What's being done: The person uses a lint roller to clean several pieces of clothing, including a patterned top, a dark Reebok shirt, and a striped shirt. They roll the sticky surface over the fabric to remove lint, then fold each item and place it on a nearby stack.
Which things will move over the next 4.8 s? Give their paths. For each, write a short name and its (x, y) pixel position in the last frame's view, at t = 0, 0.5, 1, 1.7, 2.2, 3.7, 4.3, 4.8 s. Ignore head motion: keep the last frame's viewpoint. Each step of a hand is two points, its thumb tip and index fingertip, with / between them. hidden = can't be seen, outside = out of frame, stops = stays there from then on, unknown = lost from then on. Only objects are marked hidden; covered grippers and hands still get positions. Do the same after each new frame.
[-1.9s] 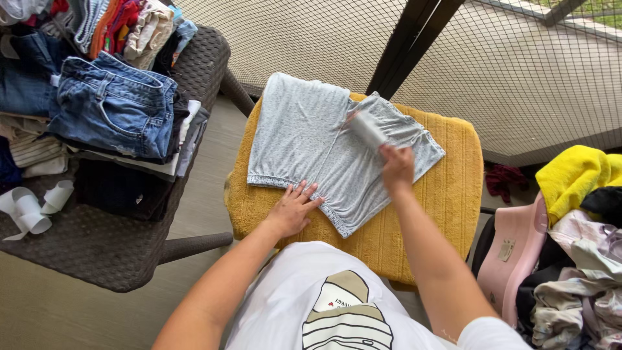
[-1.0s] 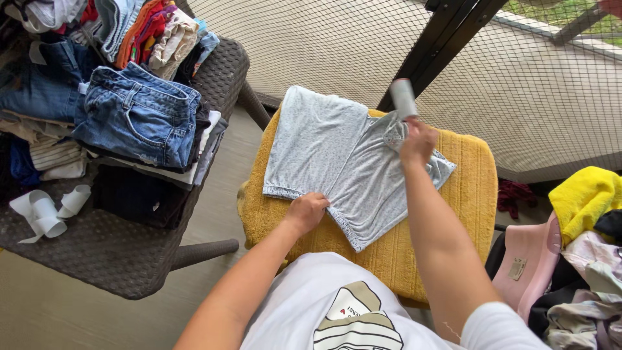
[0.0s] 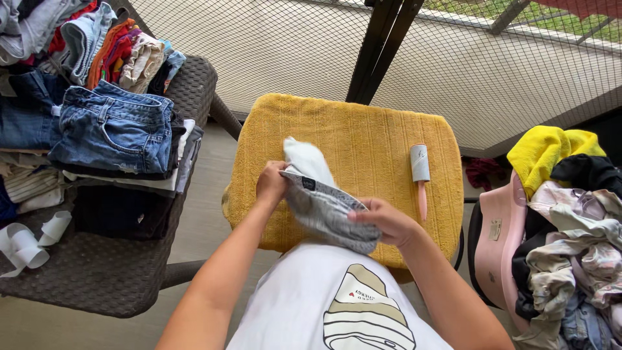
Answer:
light blue patterned shorts: (323, 199) (359, 203) (334, 159) (349, 164) (366, 180) (346, 106) (331, 149) (329, 148)
lint roller with pink handle: (421, 175) (421, 175) (421, 175) (421, 175) (421, 175) (421, 175) (421, 175) (401, 175)
left hand: (290, 174)/(292, 170) (363, 224)/(375, 227) (290, 152)/(289, 152) (266, 164)/(265, 145) (258, 146)/(260, 149) (251, 121)/(253, 120) (271, 210)/(277, 198) (338, 240)/(358, 212)
right hand: (350, 217)/(341, 214) (360, 172)/(359, 162) (394, 182)/(390, 178) (411, 181)/(412, 157) (500, 136)/(489, 138) (434, 156)/(435, 149) (383, 205)/(388, 204) (405, 197)/(407, 195)

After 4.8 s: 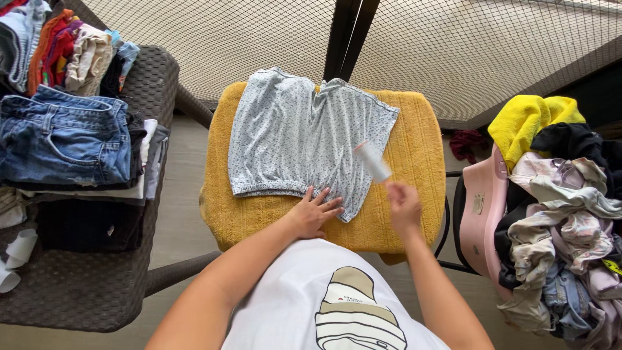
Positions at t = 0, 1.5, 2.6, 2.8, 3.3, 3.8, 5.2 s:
lint roller with pink handle: (380, 171) (385, 111) (322, 102) (359, 71) (315, 104) (281, 114) (322, 192)
left hand: (324, 238)/(343, 209) (308, 220)/(311, 186) (306, 224)/(309, 187) (306, 224)/(309, 187) (305, 225)/(309, 188) (306, 225)/(309, 188) (246, 183)/(228, 175)
right hand: (390, 190)/(391, 188) (378, 161)/(383, 162) (359, 140)/(356, 136) (383, 100)/(385, 103) (359, 142)/(358, 143) (344, 169)/(337, 166) (348, 211)/(353, 213)

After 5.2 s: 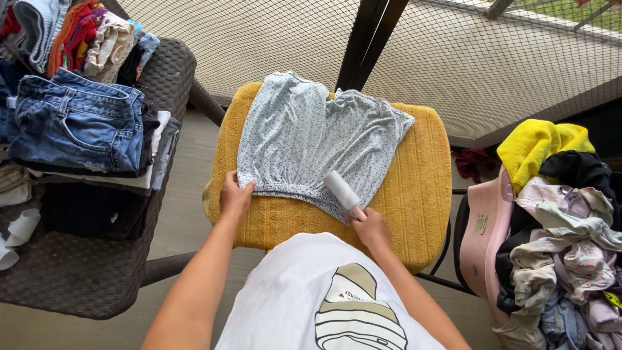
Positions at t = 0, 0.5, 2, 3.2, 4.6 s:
light blue patterned shorts: (316, 146) (318, 144) (320, 168) stops
lint roller with pink handle: (347, 197) (386, 189) (248, 197) (292, 80) (349, 116)
left hand: (255, 183)/(237, 173) (257, 165)/(243, 142) (269, 254)/(274, 217) (274, 248)/(279, 216) (296, 239)/(303, 219)
right hand: (354, 218)/(359, 219) (380, 205)/(384, 211) (317, 200)/(305, 194) (330, 108)/(328, 103) (366, 135)/(365, 125)

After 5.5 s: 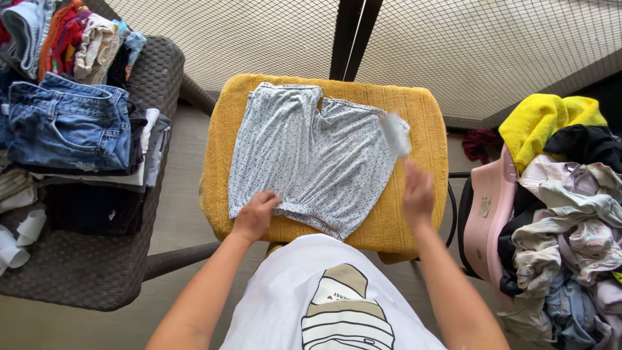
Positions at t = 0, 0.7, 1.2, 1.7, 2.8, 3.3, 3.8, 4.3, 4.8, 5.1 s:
light blue patterned shorts: (311, 157) (312, 154) (316, 147) (310, 125) (334, 167) (332, 119) (315, 148) (335, 88) (327, 155) (329, 154)
lint roller with pink handle: (399, 145) (431, 149) (392, 178) (392, 178) (392, 178) (392, 178) (392, 178) (412, 157) (421, 148) (432, 144)
left hand: (267, 209)/(279, 200) (238, 214)/(237, 199) (238, 178)/(246, 181) (194, 88)/(195, 97) (243, 149)/(238, 148) (276, 176)/(279, 173) (268, 188)/(258, 188) (268, 86)/(273, 71) (289, 219)/(275, 184) (291, 210)/(295, 192)
right hand: (410, 174)/(409, 167) (429, 174)/(438, 158) (352, 202)/(353, 200) (390, 151)/(385, 143) (463, 145)/(461, 131) (291, 22)/(296, 0) (350, 205)/(368, 200) (419, 88)/(425, 84) (413, 189)/(425, 180) (430, 158)/(443, 150)

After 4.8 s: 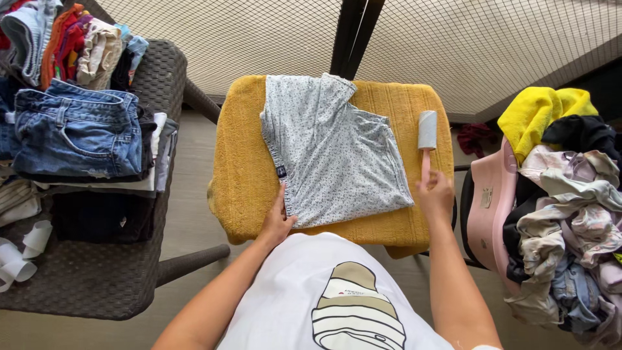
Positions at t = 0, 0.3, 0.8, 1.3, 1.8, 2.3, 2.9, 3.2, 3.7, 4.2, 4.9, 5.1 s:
light blue patterned shorts: (332, 154) (334, 152) (329, 154) (330, 155) (327, 158) (327, 154) (329, 144) (333, 139) (332, 143) (326, 147) (319, 151) (321, 149)
lint roller with pink handle: (428, 143) (438, 138) (375, 192) (327, 206) (407, 133) (376, 138) (420, 119) (316, 156) (416, 88) (431, 106) stops
left hand: (296, 218)/(282, 183) (298, 209)/(301, 192) (295, 209)/(286, 178) (292, 216)/(286, 181) (291, 217)/(283, 183) (291, 215)/(285, 180) (283, 159)/(278, 137) (290, 163)/(280, 140) (286, 161)/(279, 142) (285, 170)/(276, 147) (285, 194)/(273, 174) (271, 177)/(260, 155)
right hand: (419, 184)/(430, 174) (434, 153)/(446, 144) (383, 211)/(386, 210) (349, 221)/(342, 212) (410, 155)/(409, 153) (384, 160)/(385, 154) (415, 144)/(419, 136) (338, 174)/(330, 167) (415, 103)/(417, 107) (369, 126)/(376, 121) (352, 108)/(355, 105) (378, 108)/(375, 110)

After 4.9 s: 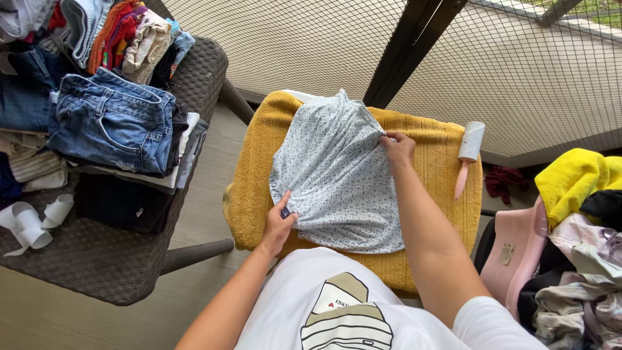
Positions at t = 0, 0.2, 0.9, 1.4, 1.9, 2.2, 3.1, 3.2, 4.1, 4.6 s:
light blue patterned shorts: (338, 177) (341, 178) (351, 138) (337, 192) (339, 190) (336, 188) (335, 186) (337, 188) (334, 190) (330, 190)
lint roller with pink handle: (468, 154) (468, 154) (468, 154) (468, 154) (468, 154) (468, 154) (464, 147) (468, 144) (330, 193) (395, 135)
left hand: (297, 216)/(289, 192) (286, 199)/(279, 174) (270, 148)/(256, 123) (279, 206)/(257, 185) (288, 165)/(284, 163) (298, 171)/(291, 155) (300, 209)/(296, 180) (300, 216)/(290, 184) (293, 240)/(311, 225) (301, 252)/(310, 223)
right hand: (380, 139)/(383, 135) (408, 146)/(404, 147) (448, 178)/(451, 179) (395, 243)/(398, 241) (394, 229)/(405, 228) (391, 154)/(402, 147) (459, 160)/(476, 158) (465, 151)/(473, 151) (348, 211)/(339, 204) (404, 159)/(405, 150)

